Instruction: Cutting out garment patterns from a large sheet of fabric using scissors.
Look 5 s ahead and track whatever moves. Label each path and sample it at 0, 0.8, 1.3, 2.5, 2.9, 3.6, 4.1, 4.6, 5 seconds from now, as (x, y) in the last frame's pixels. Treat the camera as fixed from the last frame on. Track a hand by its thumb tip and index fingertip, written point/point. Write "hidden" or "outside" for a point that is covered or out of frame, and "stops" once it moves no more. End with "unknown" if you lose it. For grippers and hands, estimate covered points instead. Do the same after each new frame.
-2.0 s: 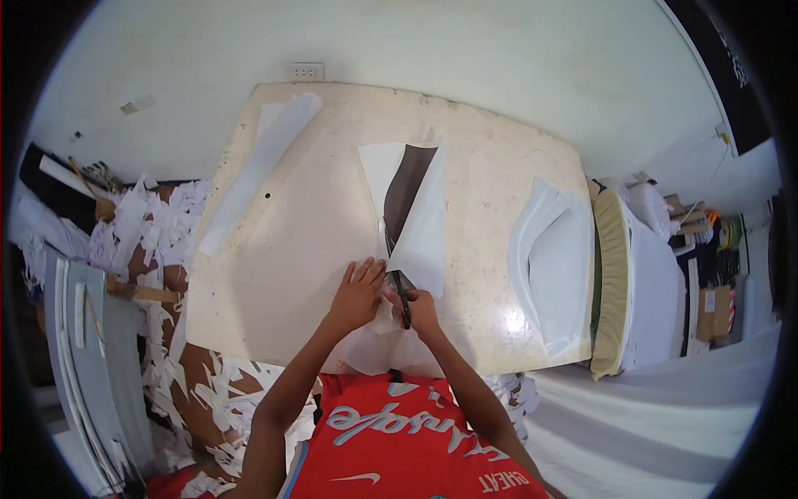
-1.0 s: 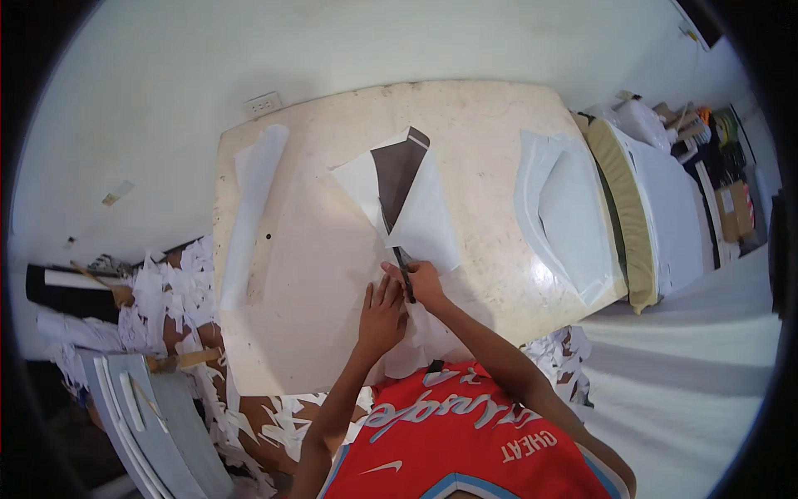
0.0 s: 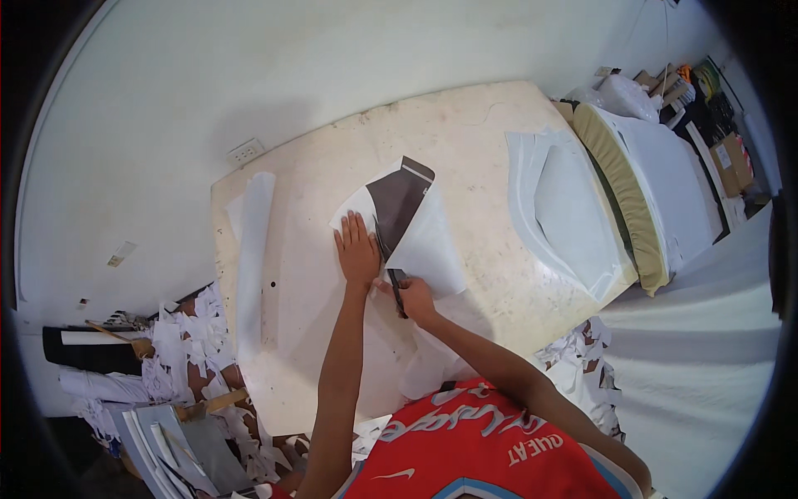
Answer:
black tailor scissors: (393, 279) (384, 246) (388, 227) (503, 324) (485, 340) (581, 324) (493, 335) (484, 356) (480, 354)
dark sleeve pattern printed PHILIPPINES: (405, 218) (410, 211) (441, 211) (465, 280) (482, 296) (491, 288) (487, 267) (473, 248) (458, 233)
white paper offcut: (354, 212) (348, 208) (359, 211) (513, 427) (513, 427) hidden hidden hidden hidden
left hand: (370, 233)/(357, 212) (371, 234)/(355, 214) (376, 237)/(360, 214) (421, 283)/(427, 275) (450, 309)/(445, 291) (470, 333)/(478, 326) (463, 326)/(450, 292) (440, 323)/(436, 285) (448, 337)/(434, 284)
right hand: (376, 284)/(397, 301) (372, 259)/(394, 277) (375, 244)/(395, 258) (499, 365)/(517, 364) (494, 377)/(510, 369) (557, 368)/(572, 367) (497, 374)/(511, 369) (492, 385)/(500, 382) (484, 383)/(494, 382)

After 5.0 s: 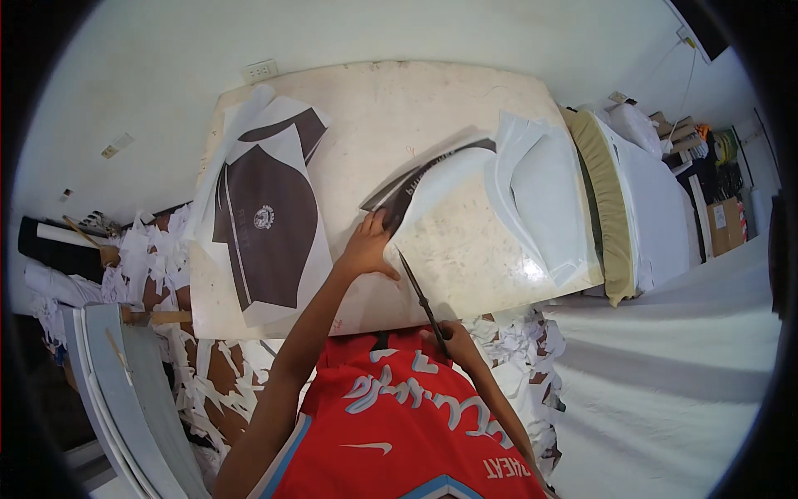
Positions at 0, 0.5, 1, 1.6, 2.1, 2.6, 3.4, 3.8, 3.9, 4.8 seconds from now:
black tailor scissors: (424, 303) (423, 296) (426, 296) (422, 281) (426, 271) (428, 267) (425, 210) (433, 249) (434, 249) (416, 258)
dark sleeve pattern printed PHILIPPINES: (430, 181) (429, 183) (426, 191) (425, 185) (423, 172) (418, 168) (425, 168) (432, 184) stops
left hand: (396, 279)/(396, 224) (399, 279)/(405, 225) (388, 243)/(384, 223) (391, 244)/(384, 224) (395, 237)/(386, 219) (394, 237)/(386, 219) (390, 226)/(380, 211) (385, 226)/(383, 220) stops
right hand: (420, 334)/(433, 339) (421, 324)/(436, 334) (423, 326)/(437, 334) (419, 311)/(434, 324) (425, 299)/(442, 311) (433, 295)/(447, 306) (443, 253)/(466, 253) (452, 275)/(468, 282) (450, 275)/(464, 282) (422, 277)/(434, 292)

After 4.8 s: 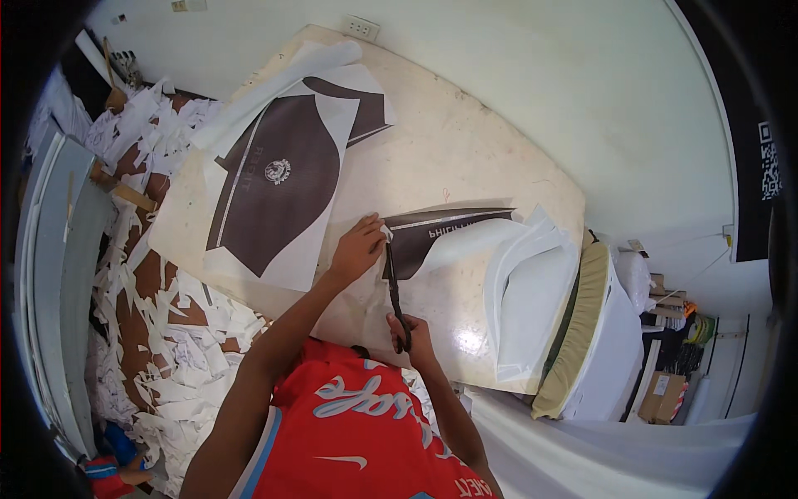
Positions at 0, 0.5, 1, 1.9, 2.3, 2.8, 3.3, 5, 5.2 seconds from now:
black tailor scissors: (394, 293) (405, 289) (408, 279) (411, 272) (416, 285) (446, 329) (436, 323) stops
dark sleeve pattern printed PHILIPPINES: (443, 237) (446, 226) (439, 220) (445, 221) (449, 213) (449, 213) (479, 218) (531, 307) (531, 308)
left hand: (381, 242)/(381, 238) (375, 242)/(375, 242) (375, 241)/(381, 235) (382, 236)/(390, 214) (374, 240)/(389, 214) (316, 324)/(308, 310) (443, 220)/(429, 211) (480, 318)/(473, 306) (477, 324)/(478, 309)
right hand: (390, 314)/(392, 331) (400, 310)/(414, 325) (404, 308)/(420, 318) (407, 301)/(424, 310) (414, 315)/(426, 324) (423, 360)/(441, 358) (430, 346)/(437, 328) (547, 313)/(550, 305) (543, 313)/(567, 304)

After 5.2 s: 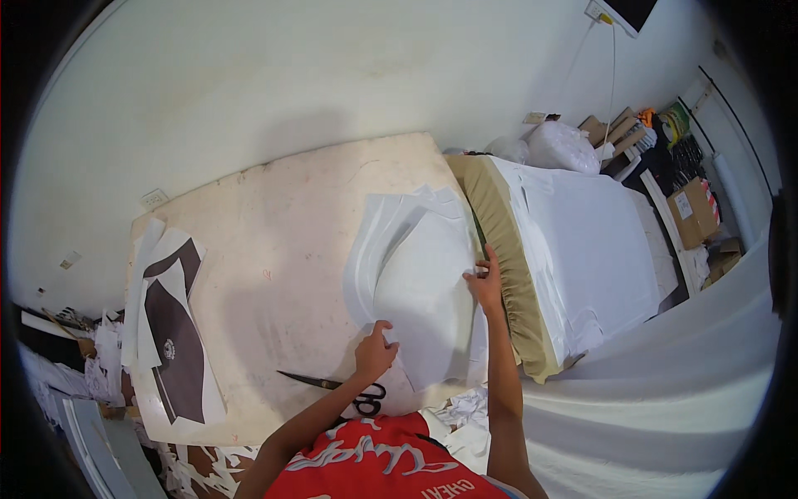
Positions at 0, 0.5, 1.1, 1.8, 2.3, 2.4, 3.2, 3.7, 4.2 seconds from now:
black tailor scissors: (332, 385) (332, 385) (332, 385) (332, 385) (332, 385) (332, 385) (332, 385) (340, 388) (320, 410)
dark sleeve pattern with tiger logo: (172, 351) (172, 351) (172, 351) (172, 351) (172, 351) (172, 351) (202, 350) (220, 330) (224, 327)
triangular white paper offcut: hidden hidden hidden hidden hidden hidden (245, 350) (284, 333) (291, 337)
left hand: (396, 344)/(387, 330) (394, 344)/(390, 326) (420, 292)/(417, 265) (422, 293)/(415, 265) (415, 288)/(410, 261) (412, 284)/(404, 258) (263, 381)/(257, 368) (277, 356)/(271, 340) (297, 396)/(289, 379)
right hand: (464, 276)/(484, 245) (460, 253)/(469, 234) (427, 275)/(437, 250) (430, 246)/(434, 223) (415, 315)/(435, 288) (417, 316)/(433, 288) (399, 347)/(399, 330) (378, 416)/(381, 402) (347, 430)/(356, 433)

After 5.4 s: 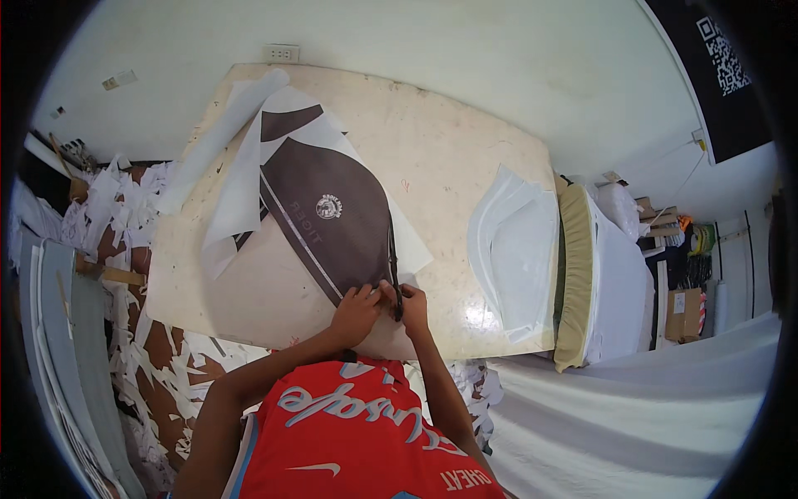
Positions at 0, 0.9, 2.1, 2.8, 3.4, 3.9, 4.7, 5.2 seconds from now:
black tailor scissors: (394, 268) (472, 278) (405, 343) (403, 326) (410, 326) (435, 326) (415, 308) (410, 305)
dark sleeve pattern with tiger logo: (330, 215) (332, 214) (332, 214) (458, 223) (467, 238) (464, 246) stops
triangular white paper offcut: (413, 249) (430, 193) hidden hidden hidden hidden hidden hidden
left hand: (372, 314)/(378, 302) (445, 240)/(437, 211) (360, 269)/(364, 250) (395, 280)/(393, 259) (390, 277)/(394, 257) (383, 275)/(386, 264) stops
right hand: (384, 283)/(392, 300) (457, 305)/(463, 324) (405, 374)/(409, 381) (389, 344)/(393, 362) (398, 350)/(405, 364) (435, 355)/(439, 366) (418, 339)/(427, 349) (408, 332)/(420, 343)

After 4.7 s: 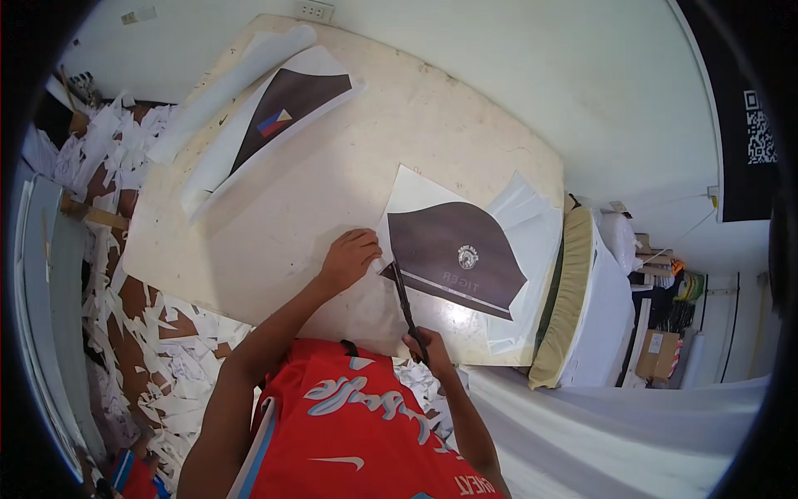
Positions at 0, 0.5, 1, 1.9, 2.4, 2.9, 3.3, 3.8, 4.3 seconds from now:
black tailor scissors: (405, 306) (400, 302) (394, 288) (394, 255) (409, 315) (399, 347) (393, 331) (393, 330) (395, 322)
dark sleeve pattern with tiger logo: (461, 257) (461, 254) (459, 251) (459, 225) (458, 220) (422, 203) (434, 225) (434, 217) (435, 218)
left hand: (376, 257)/(376, 255) (373, 260)/(379, 255) (371, 259)/(380, 248) (369, 250)/(381, 243) (392, 237)/(407, 226) (381, 279)/(392, 260) (378, 285)/(384, 261) (383, 284)/(384, 259) (379, 288)/(376, 260)
right hand: (402, 336)/(408, 347) (392, 327)/(402, 339) (387, 315)/(396, 329) (385, 278)/(398, 292) (394, 352)/(407, 362) (388, 377)/(396, 387) (385, 362)/(391, 372) (383, 359)/(389, 370) (387, 352)/(395, 364)

